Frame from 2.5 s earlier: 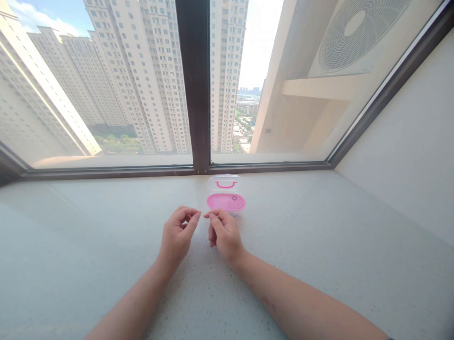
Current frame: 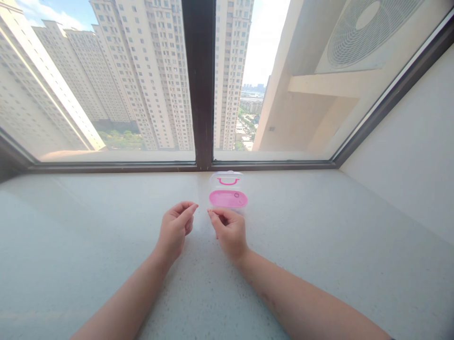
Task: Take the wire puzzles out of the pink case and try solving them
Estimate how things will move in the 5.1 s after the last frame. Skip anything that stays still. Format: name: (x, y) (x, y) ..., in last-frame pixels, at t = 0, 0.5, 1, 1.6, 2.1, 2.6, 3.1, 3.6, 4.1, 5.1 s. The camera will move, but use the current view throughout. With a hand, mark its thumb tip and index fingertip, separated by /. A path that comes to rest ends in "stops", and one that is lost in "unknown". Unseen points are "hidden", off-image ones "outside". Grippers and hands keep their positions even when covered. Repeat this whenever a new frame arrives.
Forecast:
small thin wire puzzle: (204, 209) (205, 210) (206, 210) (206, 210) (207, 211) (206, 215) (203, 213) (202, 218) (204, 216) (199, 218)
left hand: (197, 206)/(196, 209) (200, 207)/(200, 211) (200, 208)/(200, 211) (201, 208)/(201, 211) (201, 208)/(200, 212) (202, 210)/(201, 214) (202, 210)/(201, 212) (205, 212)/(204, 215) (204, 213)/(203, 215) (197, 209)/(199, 209)
right hand: (212, 214)/(207, 216) (211, 214)/(209, 217) (211, 215)/(210, 216) (211, 214)/(211, 216) (213, 214)/(213, 216) (209, 215)/(210, 218) (205, 217)/(206, 221) (202, 219)/(203, 225) (203, 215)/(198, 227) (201, 218)/(199, 225)

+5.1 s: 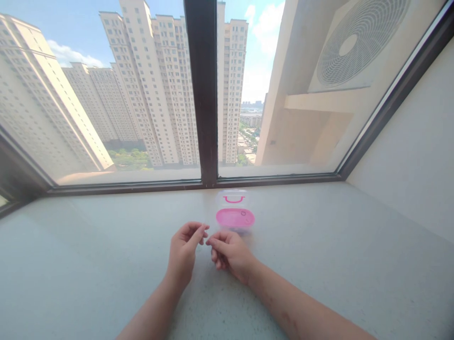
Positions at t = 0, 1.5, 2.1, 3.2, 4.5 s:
left hand: (205, 228)/(206, 229) (209, 231)/(205, 230) (209, 231)/(204, 230) (210, 231)/(207, 228) (213, 233)/(211, 229)
right hand: (209, 238)/(207, 245) (215, 232)/(213, 239) (217, 231)/(214, 237) (218, 230)/(216, 239) (218, 231)/(217, 239)

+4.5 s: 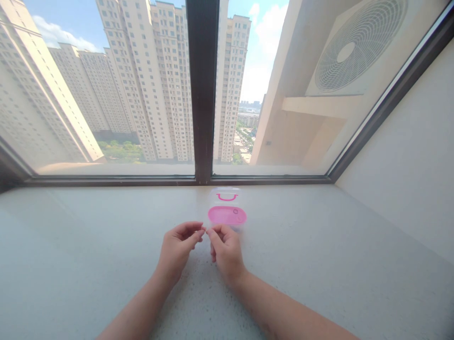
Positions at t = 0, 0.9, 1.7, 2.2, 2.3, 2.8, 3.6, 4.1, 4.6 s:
left hand: (204, 230)/(203, 226) (206, 232)/(207, 228) (209, 234)/(208, 227) (205, 228)/(201, 225) (205, 228)/(200, 223) (206, 229)/(199, 225) (204, 234)/(205, 231) (207, 236)/(209, 234) (206, 231)/(204, 235)

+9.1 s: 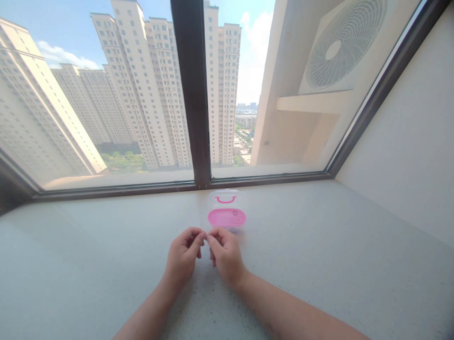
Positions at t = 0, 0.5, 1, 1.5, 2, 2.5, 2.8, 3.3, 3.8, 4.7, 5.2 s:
small thin wire puzzle: (206, 235) (205, 235) (209, 235) (209, 235) (207, 232) (206, 233) (218, 225) (220, 208) hidden hidden hidden
left hand: (205, 234)/(205, 238) (205, 234)/(205, 238) (208, 235)/(209, 238) (208, 237)/(210, 241) (206, 234)/(206, 240) (207, 235)/(208, 236) (189, 222)/(192, 223) (187, 218)/(190, 224) (190, 218)/(192, 226) (198, 231)/(194, 237) (195, 243)/(193, 245)
right hand: (209, 235)/(207, 243) (209, 236)/(208, 243) (211, 234)/(211, 242) (209, 236)/(211, 244) (209, 234)/(204, 238) (208, 235)/(208, 238) (220, 225)/(220, 227) (226, 209)/(223, 211) (224, 212)/(221, 211) unknown

